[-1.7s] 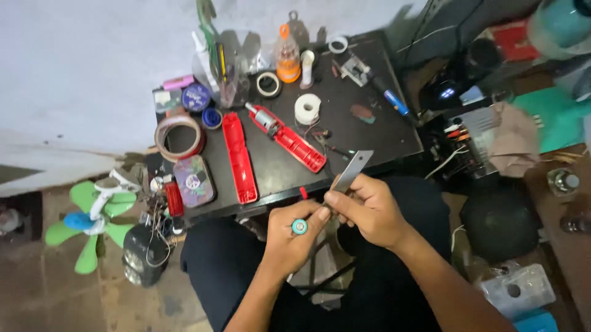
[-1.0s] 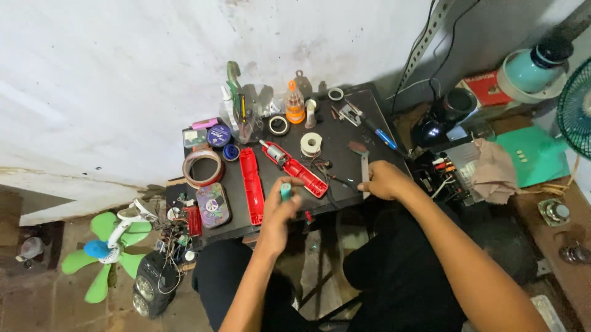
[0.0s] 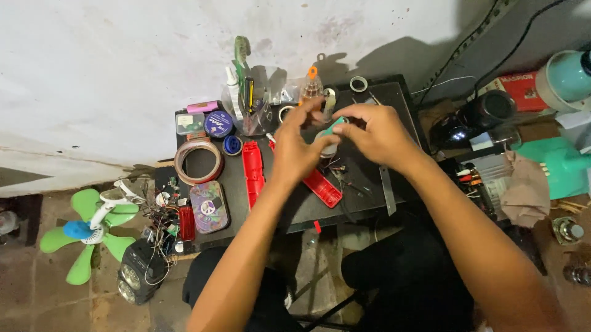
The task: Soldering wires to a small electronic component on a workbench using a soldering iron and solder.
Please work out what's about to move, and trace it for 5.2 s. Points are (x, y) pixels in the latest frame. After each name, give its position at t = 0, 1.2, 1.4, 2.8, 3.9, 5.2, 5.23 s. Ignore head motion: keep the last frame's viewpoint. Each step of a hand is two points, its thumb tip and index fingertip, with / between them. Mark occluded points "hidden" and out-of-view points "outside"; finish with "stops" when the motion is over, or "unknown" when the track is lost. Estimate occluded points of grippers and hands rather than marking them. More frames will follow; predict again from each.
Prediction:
blue-handled soldering iron: (376, 100) (397, 127) (398, 128) (415, 113) (400, 114) stops
left hand: (341, 138)/(323, 99) (330, 160)/(331, 158) (328, 161)/(330, 160) (324, 132)/(326, 134) stops
right hand: (336, 126)/(333, 115) (394, 152)/(395, 154) (401, 135)/(389, 140) (412, 101)/(406, 106) (389, 107)/(388, 109) (387, 111)/(385, 107) (386, 111)/(385, 107)

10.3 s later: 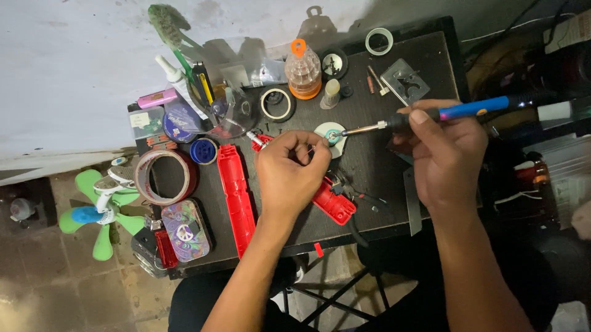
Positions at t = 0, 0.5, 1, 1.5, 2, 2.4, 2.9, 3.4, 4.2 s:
blue-handled soldering iron: (429, 116) (434, 121) (435, 125) (437, 123) (448, 122) (468, 126) (468, 127) (496, 126) (529, 121)
thin solder wire: hidden hidden hidden hidden hidden hidden (328, 168) (326, 174) (324, 184)
left hand: (320, 143)/(324, 151) (320, 144)/(322, 153) (320, 144)/(321, 153) (319, 145)/(321, 154) (312, 146)/(317, 151) (319, 151)/(320, 157) (324, 154)/(325, 150) (293, 153)/(296, 163) (320, 196)/(302, 210)
right hand: (414, 115)/(409, 109) (411, 121)/(414, 111) (410, 124)/(412, 116) (413, 123)/(414, 115) (425, 119)/(425, 112) (446, 124)/(440, 114) (450, 123)/(448, 117) (487, 119)/(483, 111) (542, 115)/(525, 111)

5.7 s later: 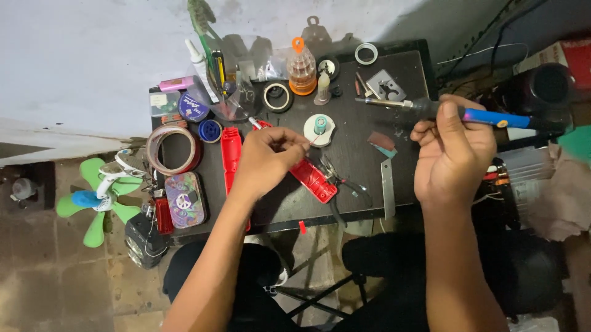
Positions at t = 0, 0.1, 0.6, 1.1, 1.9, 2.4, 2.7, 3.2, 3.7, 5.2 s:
blue-handled soldering iron: (445, 112) (445, 112) (447, 111) (447, 112) (451, 110) (446, 110) (446, 111) (429, 110) (425, 110) (402, 114)
thin solder wire: (313, 141) (312, 147) (317, 152) (317, 158) (325, 160) (322, 154) hidden hidden hidden hidden
left hand: (303, 148)/(310, 149) (299, 151)/(305, 149) (316, 167)/(306, 152) (317, 166)/(308, 171) (324, 165)/(316, 177) (310, 151)/(311, 170) (308, 145)/(305, 159) (307, 126)/(307, 134) (307, 126)/(306, 136) (309, 121)/(308, 134)
right hand: (446, 104)/(442, 101) (445, 105)/(441, 101) (450, 105)/(445, 101) (450, 104)/(444, 102) (454, 103)/(446, 102) (448, 103)/(442, 100) (447, 105)/(441, 102) (426, 104)/(423, 100) (421, 105)/(419, 100) (390, 108)/(390, 109)

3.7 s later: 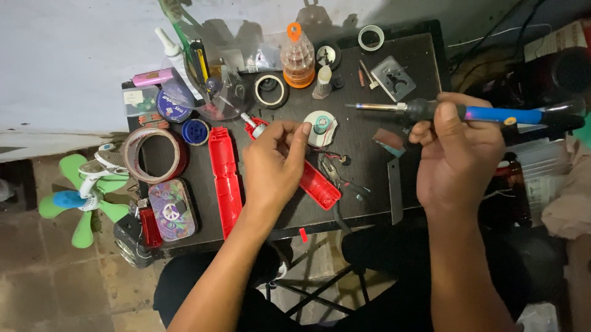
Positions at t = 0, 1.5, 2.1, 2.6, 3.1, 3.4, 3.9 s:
blue-handled soldering iron: (447, 112) (418, 114) stops
right hand: (443, 106)/(439, 99) (404, 108)/(403, 108) (398, 111)/(400, 105) stops

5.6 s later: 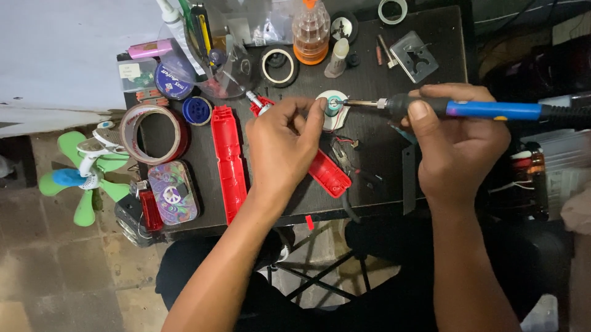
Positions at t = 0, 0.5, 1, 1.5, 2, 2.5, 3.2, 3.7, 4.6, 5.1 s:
blue-handled soldering iron: (439, 107) (438, 107) (437, 107) (444, 106) (445, 106) (440, 107) (445, 105) (474, 95) (485, 95) (484, 96)
left hand: (321, 103)/(320, 117) (320, 102)/(321, 113) (324, 102)/(324, 113) (325, 103)/(325, 113) (326, 102)/(325, 115) (325, 101)/(324, 115) (318, 97)/(320, 105) (274, 82)/(275, 81) (338, 112)/(337, 101) (334, 113)/(329, 89)
right hand: (415, 103)/(425, 94) (414, 103)/(422, 94) (414, 101)/(422, 92) (420, 100)/(430, 93) (421, 101)/(432, 91) (416, 102)/(426, 94) (422, 100)/(429, 91) (461, 88)/(461, 83) (474, 89)/(473, 82) (471, 89)/(470, 81)

